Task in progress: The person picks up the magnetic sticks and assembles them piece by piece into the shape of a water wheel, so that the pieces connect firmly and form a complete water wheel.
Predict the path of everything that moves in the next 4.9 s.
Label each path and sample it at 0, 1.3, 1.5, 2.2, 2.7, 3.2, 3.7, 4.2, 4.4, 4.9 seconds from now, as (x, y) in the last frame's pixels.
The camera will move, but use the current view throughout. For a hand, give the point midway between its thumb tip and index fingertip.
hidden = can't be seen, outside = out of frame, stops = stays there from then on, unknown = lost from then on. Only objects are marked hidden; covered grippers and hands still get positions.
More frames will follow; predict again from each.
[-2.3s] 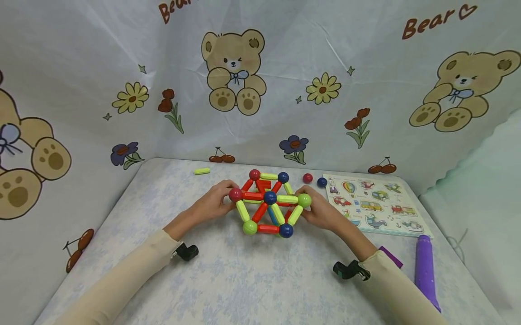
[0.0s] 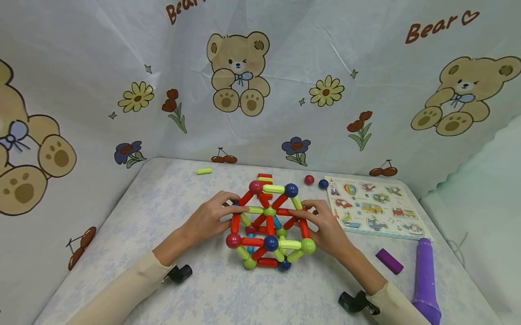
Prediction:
yellow-green magnetic stick: (204, 171) (204, 171) (204, 171) (204, 171) (205, 171) (203, 180) (227, 202) (245, 232) stops
left hand: (245, 216) (245, 224) (245, 224) (236, 213) (210, 172) (206, 183) (234, 205) (250, 237) stops
right hand: (298, 222) (300, 229) (301, 230) (302, 226) (316, 218) (314, 216) (314, 215) (297, 200) (283, 199) (271, 198)

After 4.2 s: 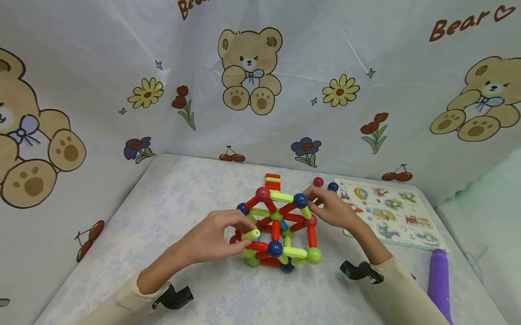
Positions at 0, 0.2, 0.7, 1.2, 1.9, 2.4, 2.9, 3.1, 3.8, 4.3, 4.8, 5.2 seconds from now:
red magnetic stick: hidden hidden hidden hidden (292, 211) (268, 237) stops
yellow-green magnetic stick: hidden hidden hidden hidden hidden hidden hidden hidden hidden hidden (288, 186) (320, 182)
left hand: (255, 240) (254, 241) (254, 241) (254, 240) (252, 240) (250, 242) (250, 242) (250, 242) (246, 246) stops
right hand: (306, 204) (291, 201) (279, 199) (304, 206) (299, 217) (272, 244) (273, 239) (297, 202) (280, 192) (280, 199) (294, 189) (324, 186)

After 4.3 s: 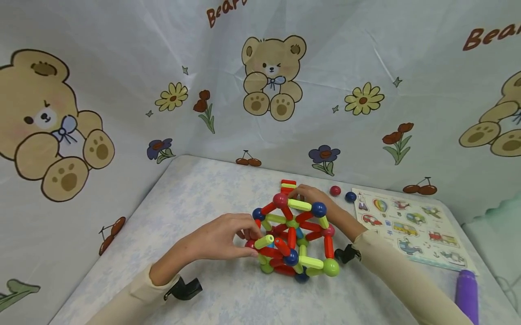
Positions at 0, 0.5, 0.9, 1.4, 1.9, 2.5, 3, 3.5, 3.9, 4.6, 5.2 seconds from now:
yellow-green magnetic stick: hidden (304, 193) (340, 190) (309, 247) (304, 249) stops
red magnetic stick: (289, 194) (289, 194) (289, 194) (289, 194) (289, 194) (289, 194) (289, 194) (307, 195) (343, 199) (325, 253) (324, 255)
right hand: (296, 205) (310, 196) (344, 195) (313, 249) (309, 250) (315, 189) (294, 197) (311, 200) (345, 203) (328, 257) (347, 218)

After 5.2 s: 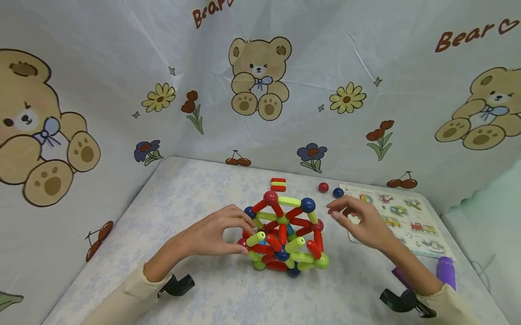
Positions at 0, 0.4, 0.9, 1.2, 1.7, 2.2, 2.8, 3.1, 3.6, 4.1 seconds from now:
blue magnetic ball: (338, 192) (338, 193) (338, 192) (328, 179) (278, 221) (267, 234) stops
right hand: (334, 212) (339, 190) (339, 192) (332, 181) (283, 224) (270, 234) (322, 171) (325, 179) (328, 191) (326, 190)

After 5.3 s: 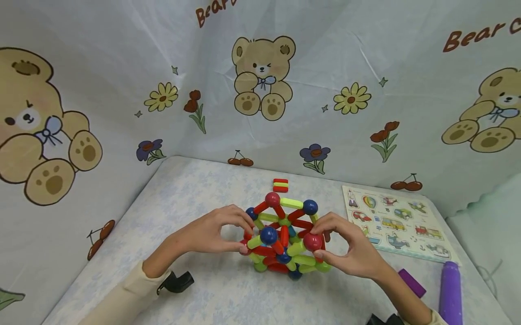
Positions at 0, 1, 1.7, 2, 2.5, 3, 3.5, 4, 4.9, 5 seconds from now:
red magnetic stick: (280, 189) (280, 189) (275, 186) (274, 172) (293, 231) (294, 236) (294, 236) (293, 234) stops
left hand: (252, 244) (284, 190) (278, 189) (277, 178) (295, 236) (296, 242) stops
right hand: (318, 244) (324, 213) (320, 216) (319, 216) (320, 216) (319, 216) (319, 215) (314, 243) stops

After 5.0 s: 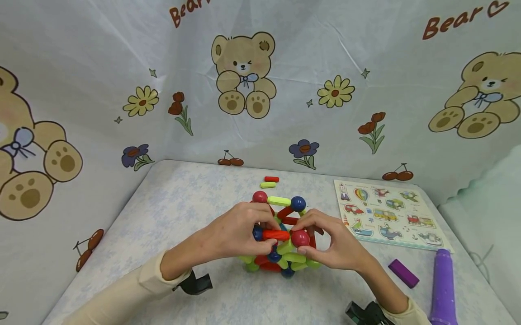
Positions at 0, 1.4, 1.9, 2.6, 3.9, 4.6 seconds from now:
yellow-green magnetic stick: (268, 185) (269, 184) (267, 182) (253, 176) (258, 218) (258, 215)
left hand: (280, 241) (272, 188) (271, 183) (256, 179) (262, 223) (256, 179)
right hand: (300, 242) (311, 216) (310, 216) (310, 214) (306, 212) (304, 212)

